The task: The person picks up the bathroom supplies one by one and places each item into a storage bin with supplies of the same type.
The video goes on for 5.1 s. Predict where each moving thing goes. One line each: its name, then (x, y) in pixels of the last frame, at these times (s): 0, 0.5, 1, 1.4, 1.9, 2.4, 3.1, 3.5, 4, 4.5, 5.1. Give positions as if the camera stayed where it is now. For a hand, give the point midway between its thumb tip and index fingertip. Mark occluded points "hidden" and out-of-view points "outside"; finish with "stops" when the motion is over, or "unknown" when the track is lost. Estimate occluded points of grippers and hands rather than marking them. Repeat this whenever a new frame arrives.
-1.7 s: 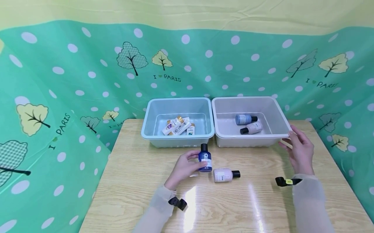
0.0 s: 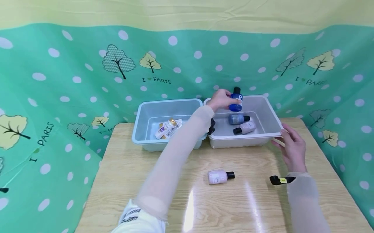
dark blue bottle with black cap: (236, 100) (235, 114) (233, 131) stops
pale pink bottle with black cap: (220, 177) (220, 177) (220, 177) (220, 177) (220, 177) (220, 177) (220, 177) (220, 177) (221, 177) (225, 165) (233, 135)
left hand: (235, 98) (235, 112) (235, 106) (236, 110) (219, 147) (211, 170) (212, 178) (213, 176) (212, 176) (215, 164) (222, 134)

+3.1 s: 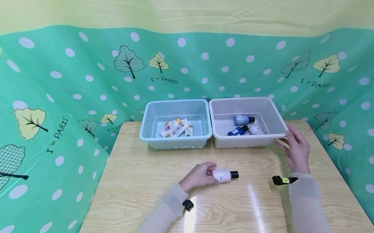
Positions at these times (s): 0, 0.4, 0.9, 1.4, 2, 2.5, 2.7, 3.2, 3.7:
pale pink bottle with black cap: (224, 175) (224, 175) (225, 175) (230, 163) (238, 134) (248, 105) (247, 99) (241, 107) (233, 121)
left hand: (216, 176) (217, 174) (216, 174) (220, 163) (228, 132) (239, 102) (240, 96) (236, 105) (233, 107)

